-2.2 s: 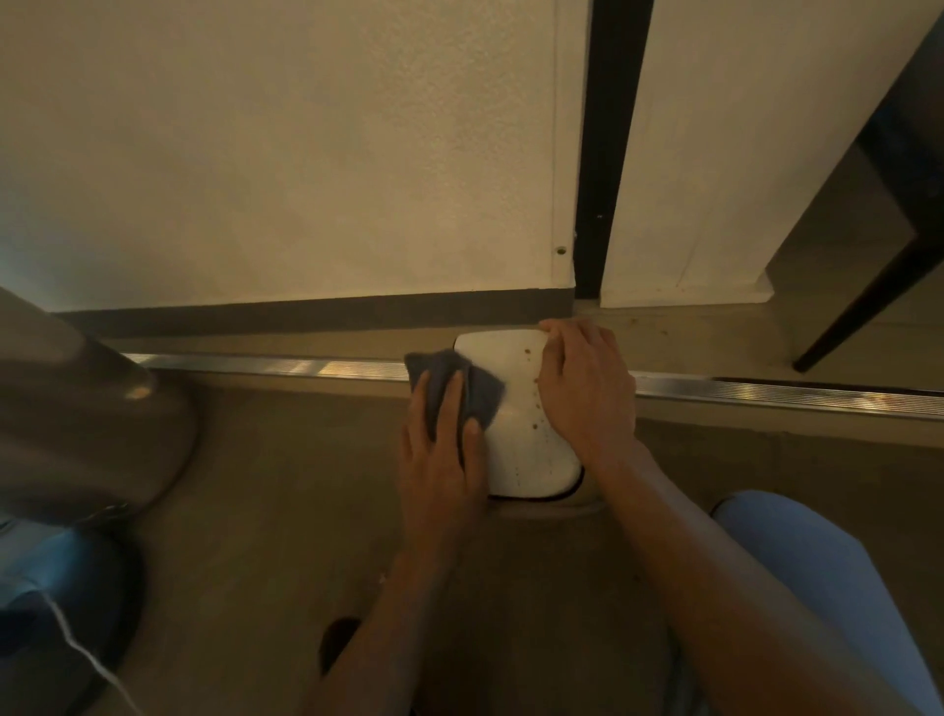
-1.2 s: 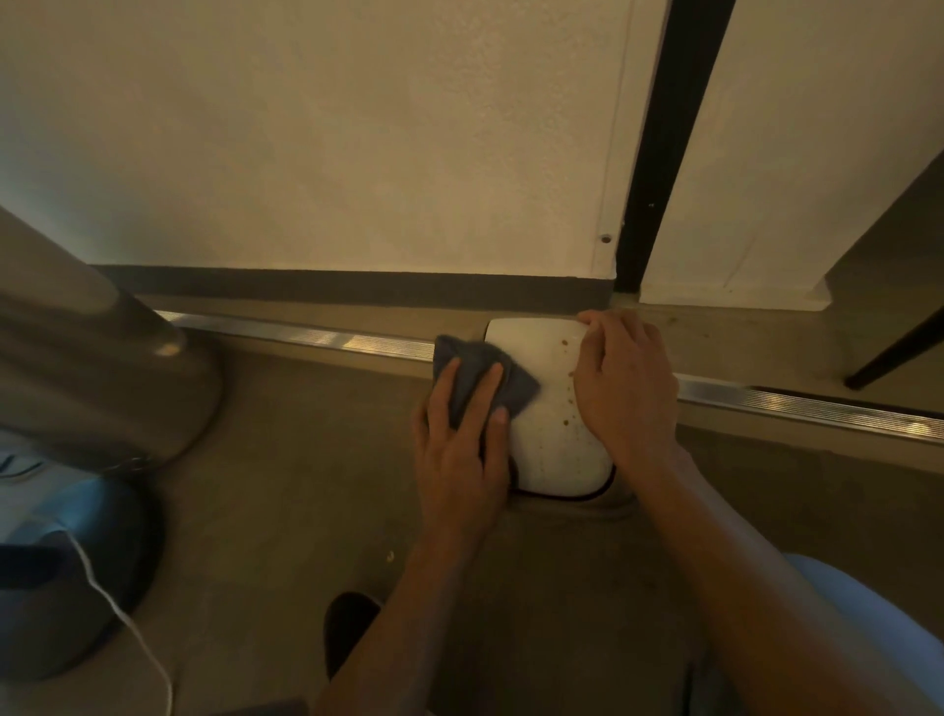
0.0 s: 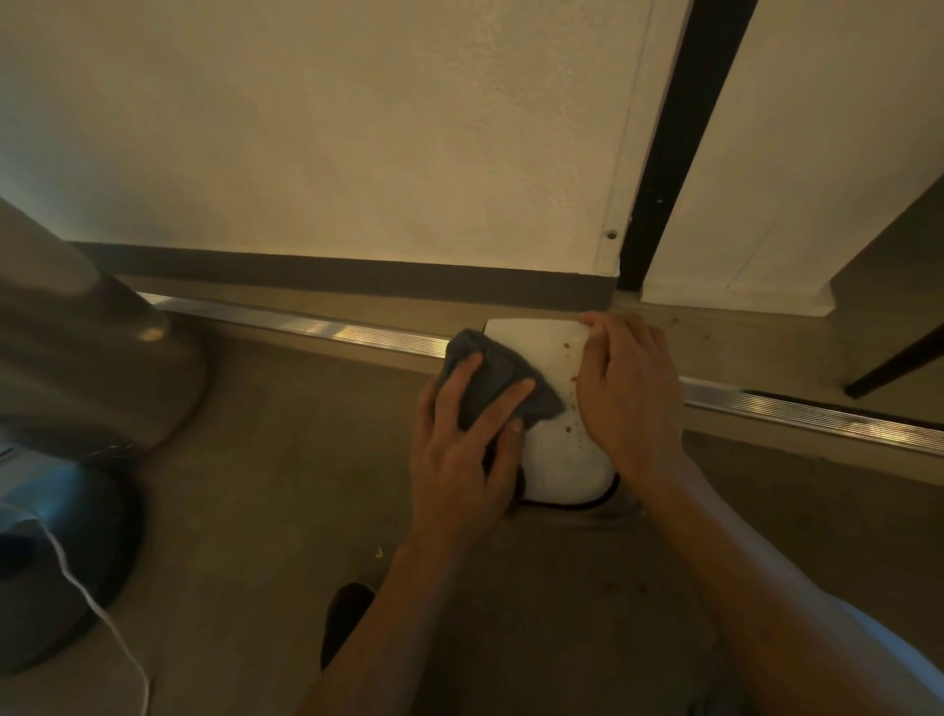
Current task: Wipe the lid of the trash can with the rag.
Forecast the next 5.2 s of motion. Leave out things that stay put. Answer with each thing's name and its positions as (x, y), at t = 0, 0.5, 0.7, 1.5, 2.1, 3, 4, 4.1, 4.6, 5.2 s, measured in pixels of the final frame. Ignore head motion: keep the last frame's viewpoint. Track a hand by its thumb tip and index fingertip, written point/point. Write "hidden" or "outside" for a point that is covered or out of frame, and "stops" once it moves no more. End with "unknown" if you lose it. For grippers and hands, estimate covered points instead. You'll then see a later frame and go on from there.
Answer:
blue-gray rag: (499, 382) (491, 384) (506, 353) (479, 440) (476, 423) (502, 445) (499, 386) (514, 383) (505, 389) (496, 391)
left hand: (514, 416)/(517, 379) (507, 409)/(502, 364) (507, 333)/(507, 303) (492, 469)/(473, 414) (516, 473)/(492, 420) (531, 490)/(544, 447) (508, 296)/(515, 308) (505, 318)/(507, 305) (501, 326)/(502, 308) (489, 309)/(505, 310)

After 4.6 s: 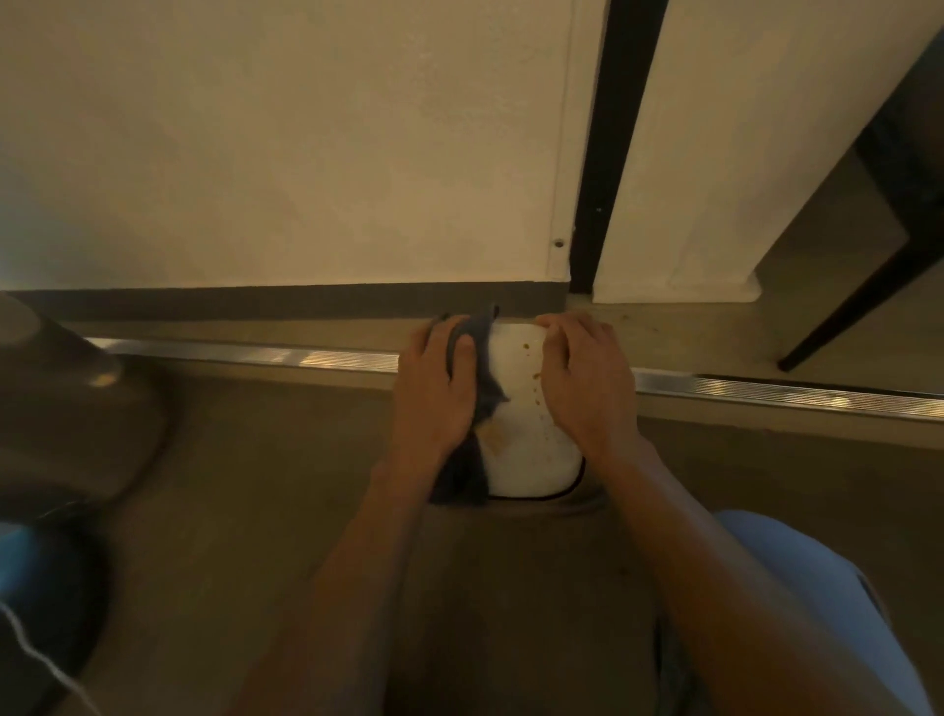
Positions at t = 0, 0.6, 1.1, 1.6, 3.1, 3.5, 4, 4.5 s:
blue-gray rag: (475, 396) (466, 398) (458, 388) (454, 411) (473, 362) (537, 355) (561, 344) (551, 345)
left hand: (466, 337)/(464, 320) (452, 322)/(468, 321) (459, 303)/(477, 323) (433, 354)/(450, 347) (473, 349)/(489, 319) (562, 308)/(558, 321) (576, 306)/(566, 326) (560, 313)/(545, 330)
right hand: (556, 333)/(543, 326) (560, 330)/(552, 319) (560, 328)/(555, 321) (563, 328)/(558, 321) (571, 326)/(562, 318) (582, 328)/(576, 313) (599, 330)/(598, 325) (612, 377)/(603, 354)

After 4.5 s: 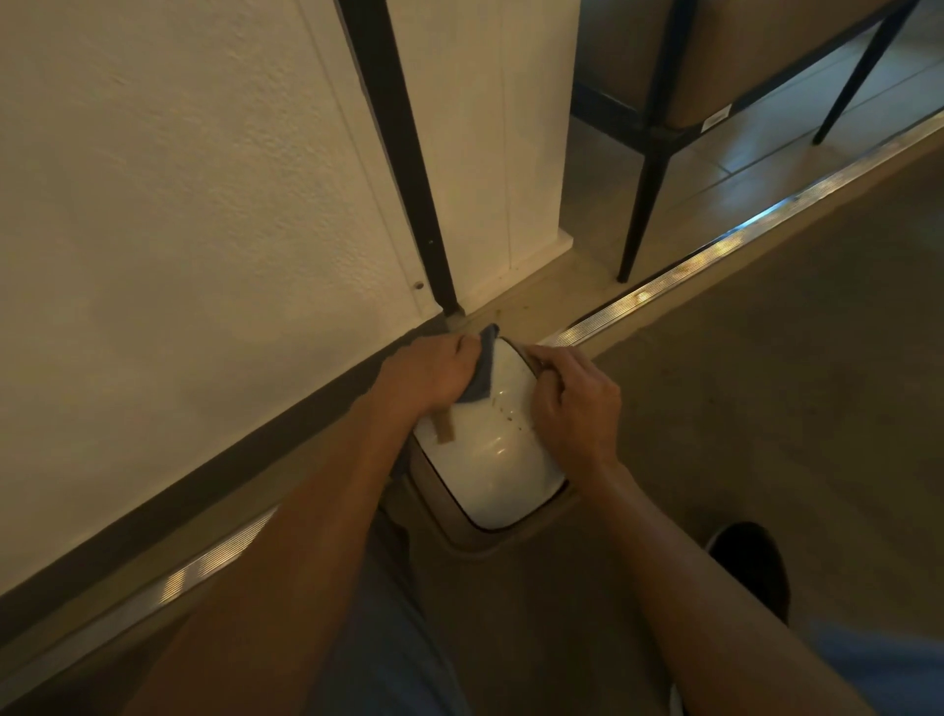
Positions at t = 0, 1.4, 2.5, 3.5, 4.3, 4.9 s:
blue-gray rag: (479, 369) (485, 364) (450, 367) (629, 294) (487, 360) (524, 404)
left hand: (470, 339)/(464, 361) (485, 334)/(487, 340) (440, 346)/(445, 331) (465, 350)/(452, 291) (427, 382)/(429, 359) (425, 381)/(427, 357)
right hand: (553, 362)/(532, 349) (538, 369)/(524, 375) (540, 376)/(523, 378) (645, 255)/(630, 271) (486, 366)/(490, 349) (523, 424)/(517, 401)

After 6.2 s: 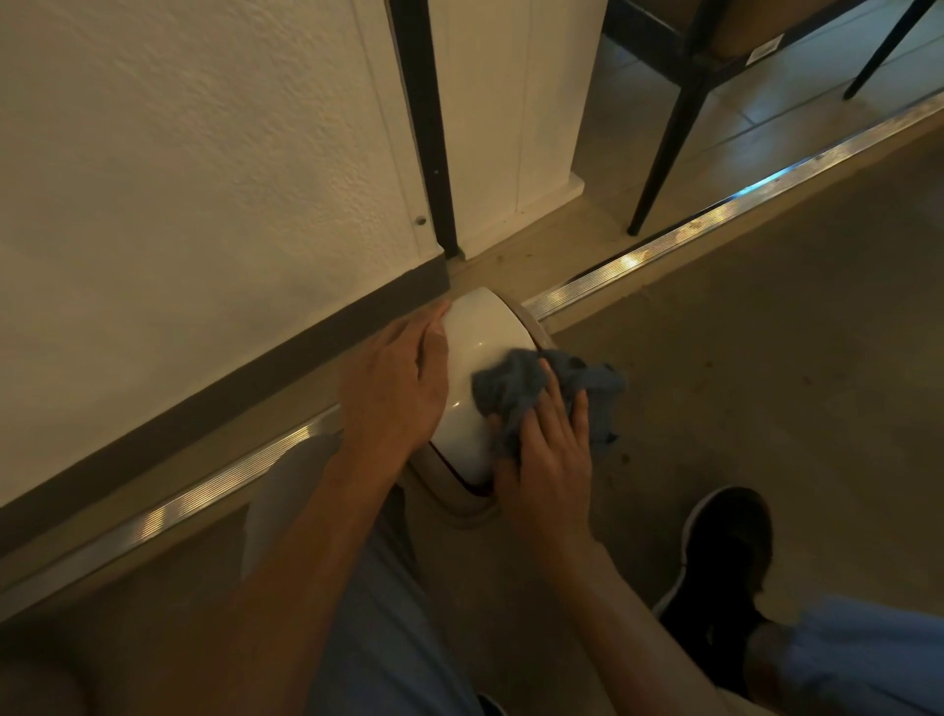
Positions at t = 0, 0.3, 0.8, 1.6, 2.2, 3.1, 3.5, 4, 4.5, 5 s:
blue-gray rag: (540, 393) (527, 379) (533, 402) (469, 278) (578, 409) (551, 425) (529, 415) (492, 276) (585, 374) (520, 302)
left hand: (434, 328)/(435, 299) (431, 327)/(433, 303) (432, 323)/(437, 301) (425, 326)/(434, 309) (425, 321)/(439, 302) (431, 324)/(437, 299) (427, 331)/(429, 304) (421, 323)/(438, 320) (423, 324)/(437, 304) (422, 322)/(432, 305)
right hand: (501, 420)/(516, 380) (486, 412)/(497, 370) (479, 436)/(506, 383) (466, 287)/(477, 284) (549, 435)/(578, 398) (504, 401)/(512, 374) (456, 424)/(478, 377) (486, 280)/(489, 290) (580, 376)/(563, 380) (520, 308)/(516, 308)

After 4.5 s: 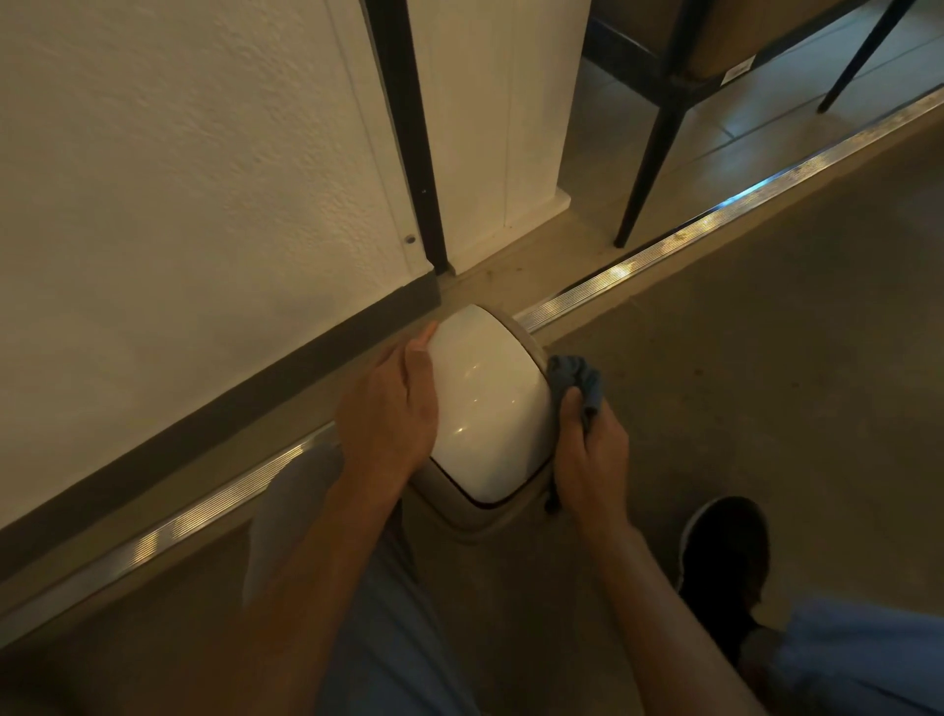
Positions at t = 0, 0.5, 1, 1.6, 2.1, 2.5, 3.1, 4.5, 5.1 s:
blue-gray rag: (574, 388) (508, 319) (495, 291) (527, 312) (573, 404) (590, 384) (553, 401) (589, 386) (494, 315)
left hand: (413, 343)/(426, 323) (412, 342)/(422, 324) (428, 347)/(427, 324) (434, 348)/(427, 322) (431, 349)/(426, 320) (439, 351)/(428, 319) (439, 356)/(431, 326) (432, 348)/(429, 321) (430, 349)/(429, 327)
right hand: (569, 391)/(553, 395) (508, 326)/(505, 324) (487, 282)/(487, 298) (527, 301)/(511, 310) (556, 419)/(560, 397) (582, 393)/(575, 380) (454, 396)/(489, 346) (578, 394)/(567, 392) (492, 325)/(487, 313)

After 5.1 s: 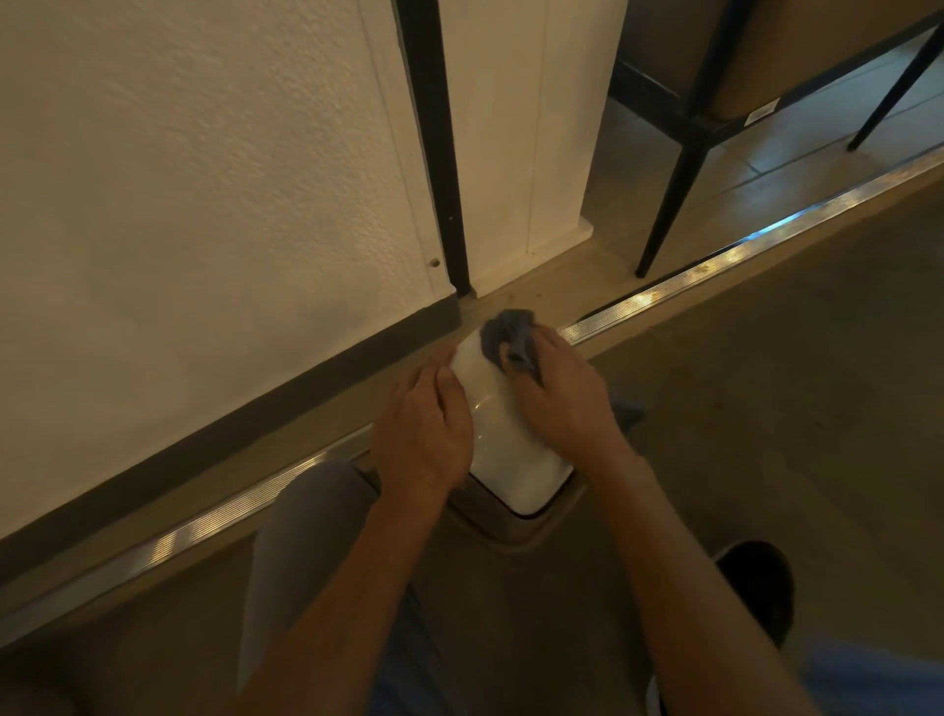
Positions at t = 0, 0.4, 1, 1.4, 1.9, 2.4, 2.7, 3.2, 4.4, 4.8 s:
blue-gray rag: (512, 340) (583, 447) (567, 426) (548, 409) (567, 348) (481, 322) (524, 313) (479, 315) (496, 333) (566, 335)
left hand: (448, 370)/(449, 348) (449, 369)/(446, 344) (449, 371)/(441, 340) (447, 399)/(443, 366) (434, 367)/(447, 343) (436, 368)/(445, 350) (441, 365)/(455, 342) (435, 363)/(446, 352) (430, 367)/(437, 358) (440, 358)/(445, 361)
right hand: (509, 350)/(505, 337) (559, 467)/(592, 436) (519, 418)/(540, 404) (453, 397)/(484, 351) (557, 338)/(545, 367) (472, 325)/(480, 327) (513, 304)/(519, 330) (462, 323)/(483, 325) (474, 323)/(481, 325) (540, 295)/(537, 330)

